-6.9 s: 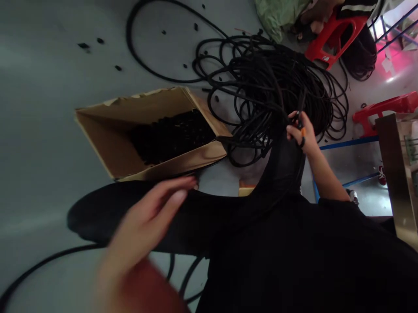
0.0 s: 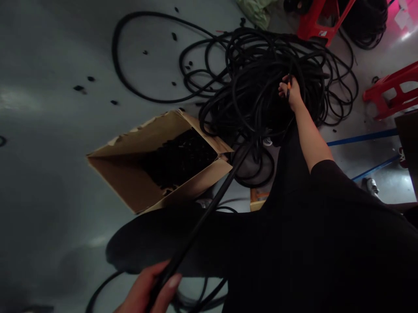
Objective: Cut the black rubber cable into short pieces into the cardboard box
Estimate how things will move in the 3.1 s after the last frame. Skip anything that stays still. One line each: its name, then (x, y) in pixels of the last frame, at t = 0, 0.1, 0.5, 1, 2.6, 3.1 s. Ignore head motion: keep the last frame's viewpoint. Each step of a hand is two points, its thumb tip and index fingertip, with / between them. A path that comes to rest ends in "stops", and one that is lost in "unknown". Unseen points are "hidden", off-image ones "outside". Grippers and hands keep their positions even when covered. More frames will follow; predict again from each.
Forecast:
long black rubber cable: (268, 87) (270, 87) (269, 96) (271, 94) (258, 83) (266, 69)
scissors with orange and black handles: (289, 85) (284, 89) (298, 90) (270, 122) hidden hidden
right hand: (270, 77)/(281, 82) (265, 85)/(275, 87) (282, 94)/(280, 88) (265, 130)/(269, 120) unknown

